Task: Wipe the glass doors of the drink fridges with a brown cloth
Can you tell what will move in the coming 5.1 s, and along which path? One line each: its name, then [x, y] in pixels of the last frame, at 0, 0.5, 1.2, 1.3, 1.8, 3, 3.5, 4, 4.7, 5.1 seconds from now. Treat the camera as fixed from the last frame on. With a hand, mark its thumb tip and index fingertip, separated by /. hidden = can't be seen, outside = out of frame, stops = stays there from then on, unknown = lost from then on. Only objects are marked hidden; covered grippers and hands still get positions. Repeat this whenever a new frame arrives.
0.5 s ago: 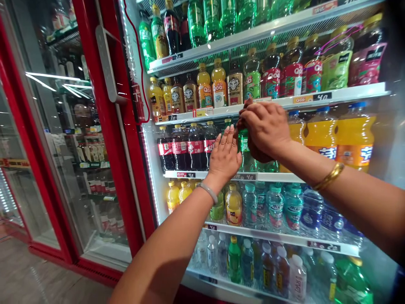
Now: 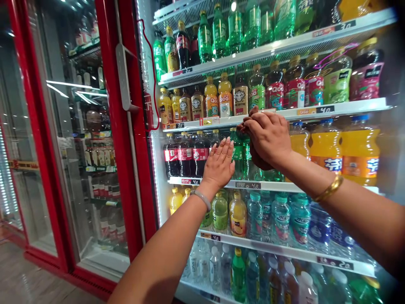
brown cloth: [258, 142] [254, 151] [228, 153] [230, 141] [226, 151] [205, 158] [196, 158] [193, 165] [188, 174] [198, 187]
left hand: [232, 162]/[233, 143] [231, 164]/[230, 145] [213, 161]/[208, 142] [213, 161]/[208, 143] [208, 164]/[209, 147] [198, 168]/[192, 152] [186, 171]/[182, 156] [172, 176]/[169, 161] [174, 192]/[172, 178] [186, 197]/[176, 184]
right hand: [248, 135]/[242, 129] [244, 145]/[240, 138] [216, 147]/[211, 143] [219, 137]/[215, 133] [214, 146]/[210, 141] [192, 151]/[188, 147] [184, 152]/[180, 147] unknown

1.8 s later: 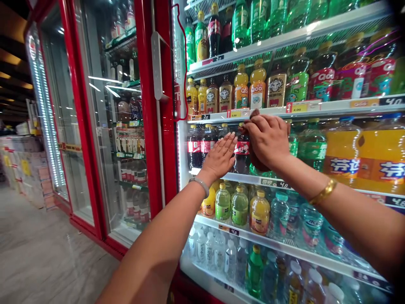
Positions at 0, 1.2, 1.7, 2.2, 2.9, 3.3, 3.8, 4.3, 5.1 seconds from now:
brown cloth: [258, 143] [233, 149] [223, 149] [219, 155] [213, 165] [223, 178] [246, 182] [257, 178] [249, 179]
left hand: [234, 157]/[237, 138] [223, 160]/[218, 143] [210, 162]/[207, 146] [195, 165]/[194, 150] [197, 181]/[196, 167] [209, 187]/[199, 174] [233, 190]/[227, 173] [274, 213]/[263, 184] [258, 183]/[255, 173]
right hand: [245, 138]/[240, 131] [220, 142]/[216, 137] [211, 142]/[207, 137] unknown

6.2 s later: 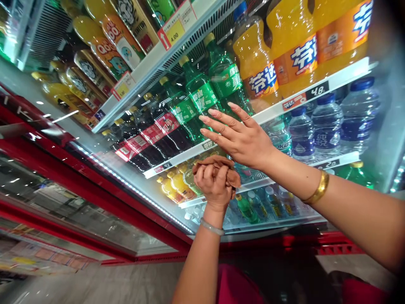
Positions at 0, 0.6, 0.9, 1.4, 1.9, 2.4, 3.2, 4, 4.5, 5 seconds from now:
brown cloth: [218, 171] [206, 167] [207, 155] [212, 147] [218, 124] [226, 121] [229, 123] [256, 139] [286, 136] [290, 124]
left hand: [225, 172]/[225, 165] [220, 168]/[216, 162] [212, 152]/[208, 148] [224, 141]/[220, 138] [228, 121]/[212, 105] [238, 122]/[226, 113] [242, 123]/[237, 113] [268, 137]/[271, 126] [295, 131]/[284, 122] [298, 117]/[295, 105]
right hand: [221, 142]/[196, 134] [220, 149]/[202, 137] [219, 151]/[206, 138] [242, 136]/[221, 123] [252, 136]/[237, 121] [259, 129]/[254, 106] [265, 124]/[268, 97] [278, 114]/[281, 82] [290, 113]/[274, 92] [303, 98]/[312, 57]

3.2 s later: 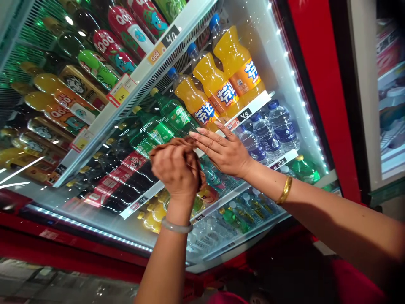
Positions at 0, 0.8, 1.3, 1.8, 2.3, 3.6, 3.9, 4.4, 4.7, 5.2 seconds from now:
brown cloth: [180, 157] [205, 165] [226, 158] [225, 148] [234, 147] [239, 124] [254, 128] [260, 119] [266, 72] [290, 64]
left hand: [191, 154]/[185, 147] [214, 161]/[214, 152] [231, 153]/[222, 147] [229, 143]/[225, 134] [235, 143]/[230, 134] [251, 119]/[252, 109] [264, 122]/[268, 113] [280, 116]/[284, 107] [287, 54]/[287, 44] [319, 49]/[318, 39]
right hand: [209, 151]/[193, 141] [215, 143]/[200, 127] [226, 139]/[206, 129] [229, 128]/[215, 109] [232, 124]/[221, 103] [258, 107]/[249, 84] [269, 94]/[263, 65] [283, 91]/[269, 74] [296, 78]/[300, 41] [318, 72]/[303, 58]

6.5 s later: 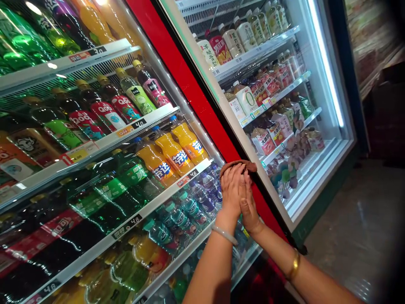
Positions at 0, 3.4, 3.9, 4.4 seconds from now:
brown cloth: [237, 171] [209, 209] [206, 221] [199, 225]
left hand: [242, 176]/[244, 167] [179, 247]/[161, 244] [176, 253]/[164, 244] [168, 270]/[157, 254]
right hand: [243, 203]/[244, 180] [208, 222]/[206, 207] [206, 232]/[206, 215] [196, 240]/[193, 226]

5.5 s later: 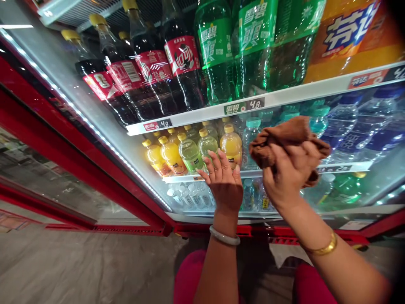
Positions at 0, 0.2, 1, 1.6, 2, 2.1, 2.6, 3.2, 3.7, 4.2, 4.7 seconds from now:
brown cloth: [289, 144] [264, 176] [279, 148] [246, 159] [255, 158] [240, 159] [222, 163] [202, 181] [200, 181] [196, 187] [185, 193]
left hand: [233, 168]/[221, 153] [231, 168]/[220, 153] [229, 169]/[221, 153] [211, 171]/[205, 153] [204, 172]/[196, 156] [200, 173]/[191, 156] [191, 179]/[183, 162] [178, 184]/[170, 167] [181, 184]/[174, 167] [172, 180]/[167, 166] [155, 181]/[147, 167]
right hand: [265, 163]/[264, 151] [252, 183]/[247, 181] [258, 163]/[255, 154] [234, 170]/[228, 166] [239, 170]/[233, 165] [228, 171]/[221, 167] [213, 173]/[204, 171] [197, 186]/[188, 186] [194, 186]/[185, 185] [189, 190]/[178, 190] [177, 198]/[165, 198]

